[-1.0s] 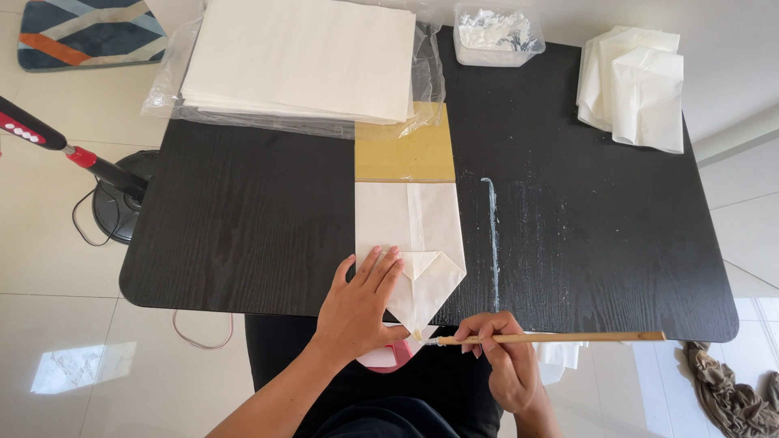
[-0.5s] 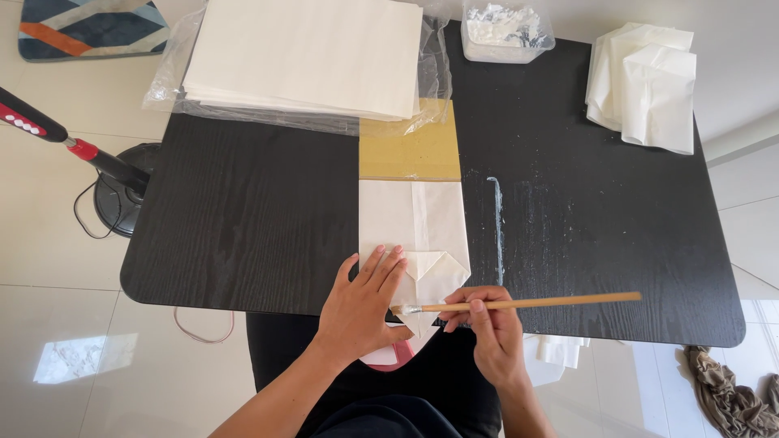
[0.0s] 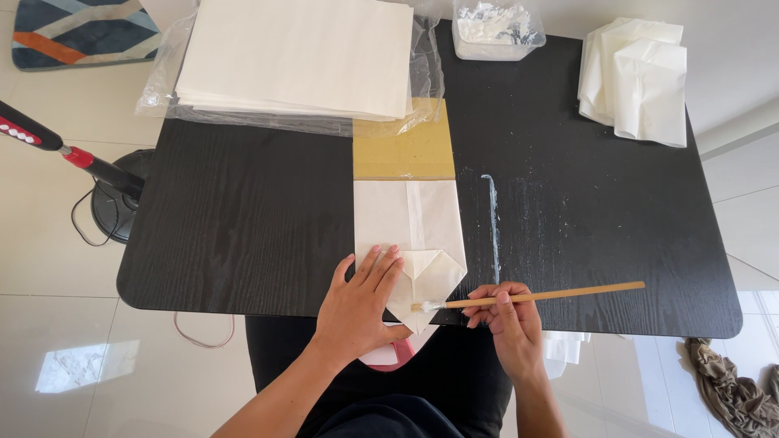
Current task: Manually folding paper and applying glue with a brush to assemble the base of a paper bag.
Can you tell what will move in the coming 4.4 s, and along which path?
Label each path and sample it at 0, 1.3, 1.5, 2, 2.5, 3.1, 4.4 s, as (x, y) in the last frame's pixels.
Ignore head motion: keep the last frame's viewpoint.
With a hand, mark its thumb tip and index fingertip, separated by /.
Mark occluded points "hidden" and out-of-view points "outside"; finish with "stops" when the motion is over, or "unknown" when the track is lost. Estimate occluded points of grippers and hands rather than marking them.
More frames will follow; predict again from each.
wooden-handled glue brush: (531, 296) (553, 300) (531, 296) (568, 302) (551, 309) (548, 320) (548, 56)
left hand: (412, 327)/(401, 260) (412, 326)/(401, 260) (413, 327)/(401, 259) (413, 327)/(402, 260) (415, 328)/(402, 260) (415, 327)/(402, 258) (423, 275)/(410, 252)
right hand: (504, 295)/(493, 297) (508, 302)/(497, 300) (492, 301)/(482, 302) (527, 303)/(516, 302) (510, 310)/(499, 309) (513, 321)/(501, 323) (521, 36)/(525, 31)

